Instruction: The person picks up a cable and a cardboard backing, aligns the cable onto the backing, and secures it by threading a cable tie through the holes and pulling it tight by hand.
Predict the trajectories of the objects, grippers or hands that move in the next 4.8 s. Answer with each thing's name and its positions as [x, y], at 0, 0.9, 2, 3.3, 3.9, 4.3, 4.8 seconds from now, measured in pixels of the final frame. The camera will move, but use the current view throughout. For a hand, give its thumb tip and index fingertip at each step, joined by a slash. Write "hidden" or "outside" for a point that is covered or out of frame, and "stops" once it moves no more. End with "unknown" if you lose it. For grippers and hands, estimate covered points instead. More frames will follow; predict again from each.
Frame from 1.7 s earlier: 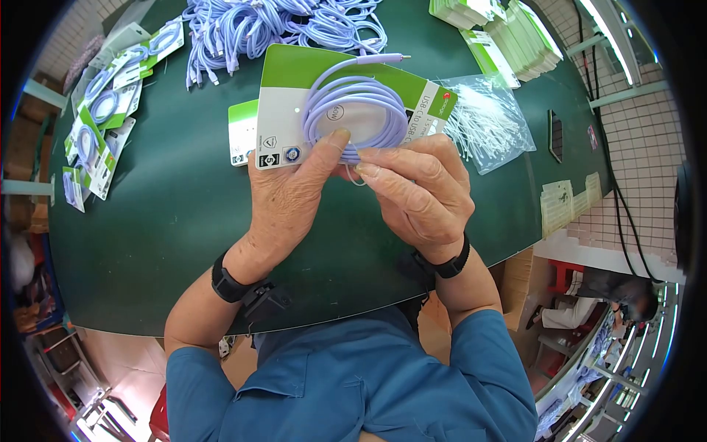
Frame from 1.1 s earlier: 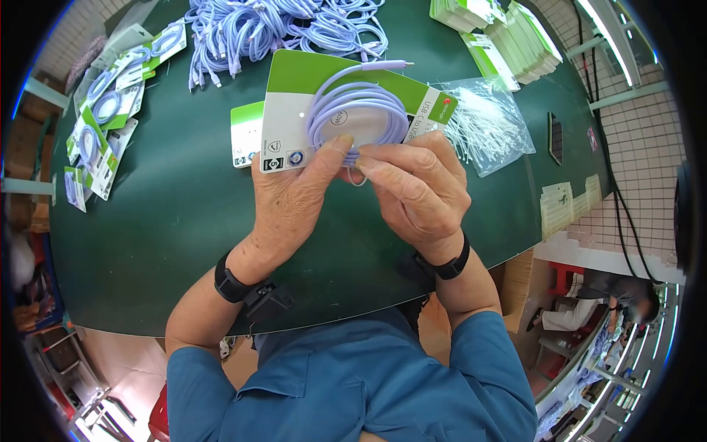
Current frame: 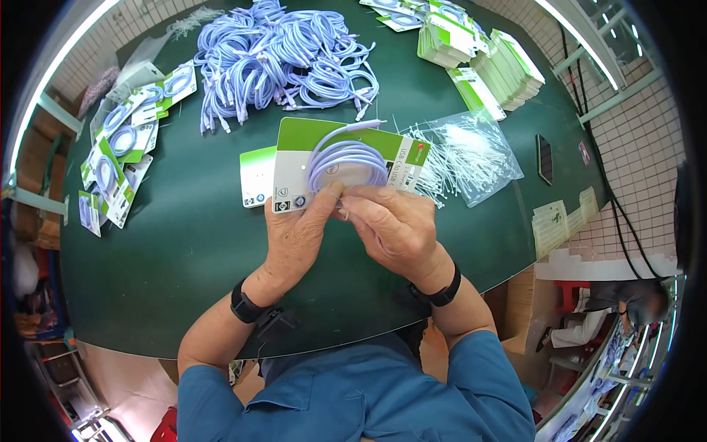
green and white cardboard backing: [348, 168] [364, 179] [365, 188] [364, 214] [348, 176] [336, 202] [346, 207]
coiled lavender cable: [348, 168] [353, 179] [376, 196] [352, 230] [334, 176] [321, 210] [336, 209]
white cable tie: [342, 212] [342, 218] [372, 225] [376, 204] hidden hidden hidden
left hand: [332, 185]/[332, 172] [346, 188]/[328, 137] [362, 212]/[360, 182] [354, 211]/[351, 185] [307, 189]/[284, 157] [305, 202]/[313, 156] [315, 208]/[338, 176]
right hand: [355, 206]/[351, 204] [410, 158]/[397, 147] [404, 172]/[362, 160] [376, 194]/[379, 196] [382, 174]/[383, 157] [358, 196]/[357, 179] [351, 200]/[352, 190]

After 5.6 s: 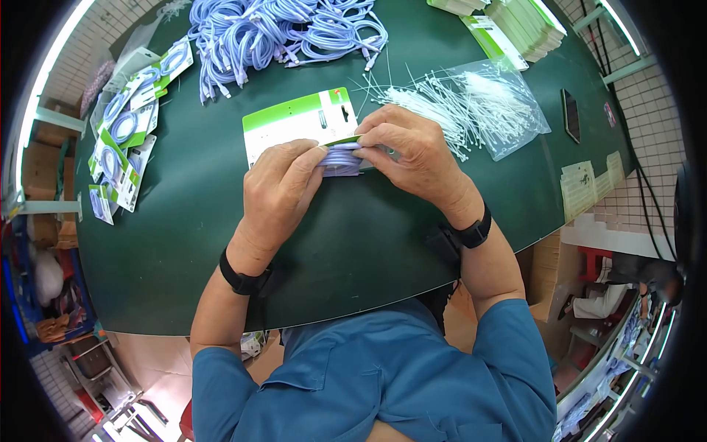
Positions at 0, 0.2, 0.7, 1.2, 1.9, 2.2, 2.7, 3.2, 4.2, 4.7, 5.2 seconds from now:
green and white cardboard backing: [342, 152] [341, 154] [350, 150] [371, 171] [386, 189] [393, 197] [387, 189] [382, 187] [381, 185] [380, 186] hidden
coiled lavender cable: [340, 159] [341, 160] [342, 158] [363, 180] [378, 197] [385, 204] [377, 196] [373, 193] [371, 192] [371, 192] hidden
white cable tie: hidden hidden hidden hidden hidden [421, 80] [403, 129] [377, 150] [368, 145] [365, 142] [362, 146]
left hand: [318, 165]/[321, 151] [318, 166]/[320, 154] [316, 163]/[316, 157] [334, 180]/[335, 175] [351, 197]/[353, 192] [359, 204]/[361, 200] [353, 196]/[355, 191] [350, 196]/[352, 189] stops

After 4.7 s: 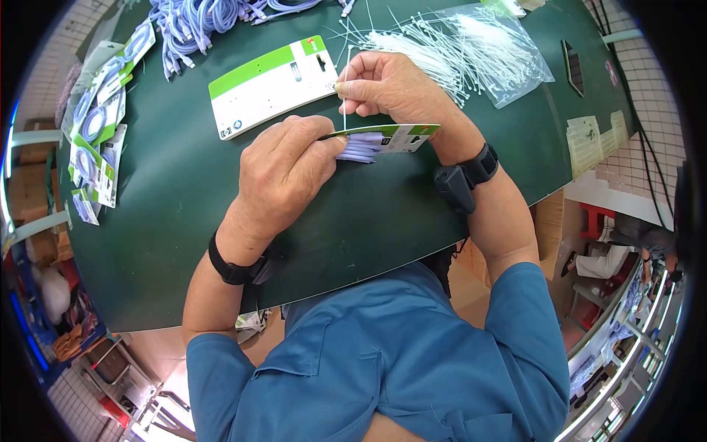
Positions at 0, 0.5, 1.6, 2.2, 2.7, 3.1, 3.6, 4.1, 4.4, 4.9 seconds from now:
green and white cardboard backing: [367, 138] hidden [362, 149] [343, 149] [342, 161] [351, 166] [354, 170] stops
coiled lavender cable: [357, 147] hidden [360, 157] [335, 156] [338, 159] [346, 163] [351, 169] stops
white cable tie: hidden hidden hidden hidden [350, 182] [357, 185] [362, 191] stops
white cable tie: [346, 91] [342, 96] [362, 151] [335, 105] [326, 110] [324, 110] [328, 123] [333, 122] stops
right hand: [338, 86]/[338, 86] [334, 95]/[338, 97] [340, 125]/[345, 135] [371, 95]/[361, 76] [340, 141]/[332, 115] [335, 121]/[335, 115] [326, 113]/[330, 108] [326, 106]/[331, 102] stops

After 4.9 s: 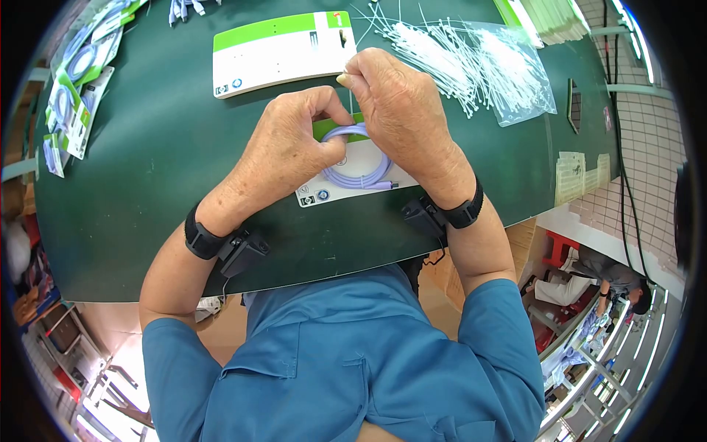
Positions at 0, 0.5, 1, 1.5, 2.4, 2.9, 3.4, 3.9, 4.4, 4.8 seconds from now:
green and white cardboard backing: [358, 158] [359, 159] [357, 155] [345, 143] [325, 140] [318, 143] [316, 142] [317, 143] [330, 144] [339, 137]
coiled lavender cable: [356, 157] [356, 158] [354, 155] [342, 145] [322, 142] [315, 145] [312, 144] [312, 144] [324, 145] [332, 139]
white cable tie: [362, 181] [363, 183] [361, 180] [348, 173] [331, 176] [323, 179] [321, 178] [324, 177] [334, 180] [339, 176]
white cable tie: [350, 101] [341, 83] [349, 127] [349, 116] [344, 119] [339, 120] [336, 119] [326, 117] [327, 111] [326, 111]
left hand: [335, 141]/[338, 128] [335, 141]/[345, 125] [335, 135]/[340, 121] [321, 124]/[335, 106] [291, 124]/[314, 103] [293, 125]/[315, 101] [291, 124]/[313, 103] [293, 124]/[312, 102] [307, 125]/[319, 106] [297, 124]/[317, 107]
right hand: [346, 79]/[356, 76] [341, 90]/[347, 80] [359, 130]/[343, 118] [359, 139]/[342, 126] [349, 135]/[355, 136] [340, 139]/[354, 143] [338, 134]/[348, 139] [339, 130]/[323, 129] [341, 133]/[316, 118] [365, 115]/[366, 85]

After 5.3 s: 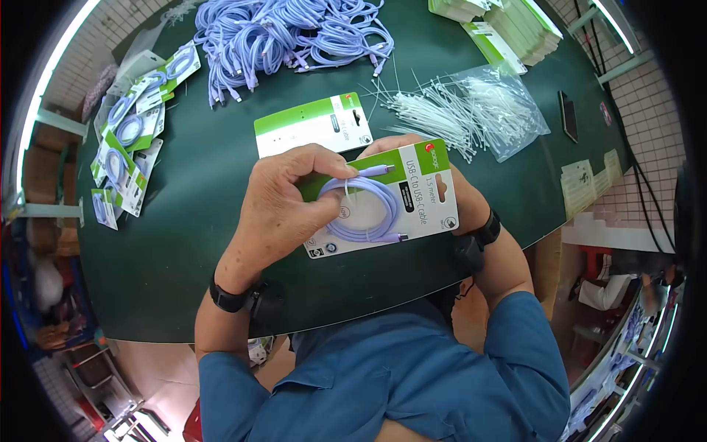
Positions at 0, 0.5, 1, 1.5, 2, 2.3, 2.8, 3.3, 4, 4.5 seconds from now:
green and white cardboard backing: [376, 199] [393, 206] [397, 208] [400, 196] [396, 192] [393, 192] [388, 194] [396, 191] [371, 147] [367, 146]
coiled lavender cable: [360, 208] [385, 214] [389, 215] [391, 202] [386, 197] [384, 197] [374, 199] [390, 196] [358, 165] [359, 161]
white cable tie: [347, 190] [359, 187] [370, 185] [376, 174] [374, 183] [372, 187] [370, 195] [374, 171] hidden hidden
left hand: [333, 195]/[350, 174] [351, 213]/[372, 204] [354, 216]/[379, 207] [362, 202]/[394, 185] [362, 198]/[386, 182] [359, 197]/[385, 179] [370, 211]/[378, 180] [373, 198]/[389, 179] [341, 165]/[339, 137] [342, 159]/[335, 133]
right hand: [381, 168]/[366, 163] [362, 185]/[367, 195] [363, 174]/[372, 184] [369, 161]/[373, 167] [370, 179]/[375, 181] [370, 182]/[377, 183] [369, 178]/[373, 178] [371, 160]/[378, 165] [421, 96]/[418, 101] [376, 147]/[374, 129]

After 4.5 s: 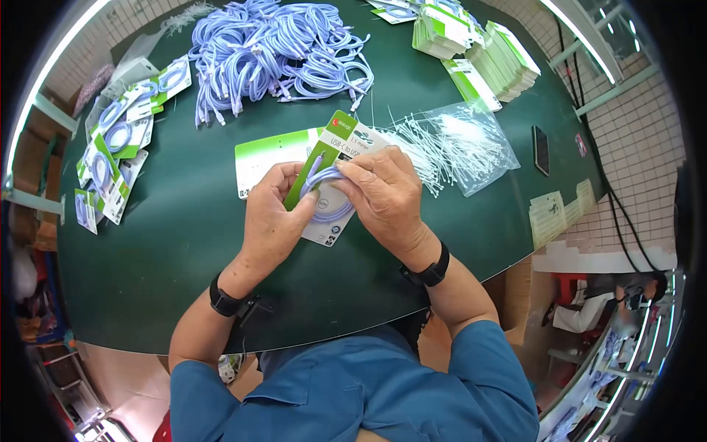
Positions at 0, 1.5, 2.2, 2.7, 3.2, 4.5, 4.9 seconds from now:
green and white cardboard backing: [337, 179] [338, 175] [341, 205] [327, 176] [316, 188] [323, 186] [298, 159]
coiled lavender cable: [328, 193] [330, 194] [328, 214] [335, 189] [317, 191] [327, 194] [305, 171]
left hand: [313, 190]/[308, 166] [320, 195]/[311, 171] [323, 205]/[323, 174] [303, 175]/[265, 127] [303, 179]/[286, 159] [315, 185]/[307, 168] [286, 169]/[283, 153]
right hand: [344, 181]/[344, 165] [348, 177]/[349, 167] [379, 175]/[387, 147] [345, 189]/[351, 162] [327, 199]/[337, 180] [349, 175]/[354, 158] [397, 167]/[401, 164]

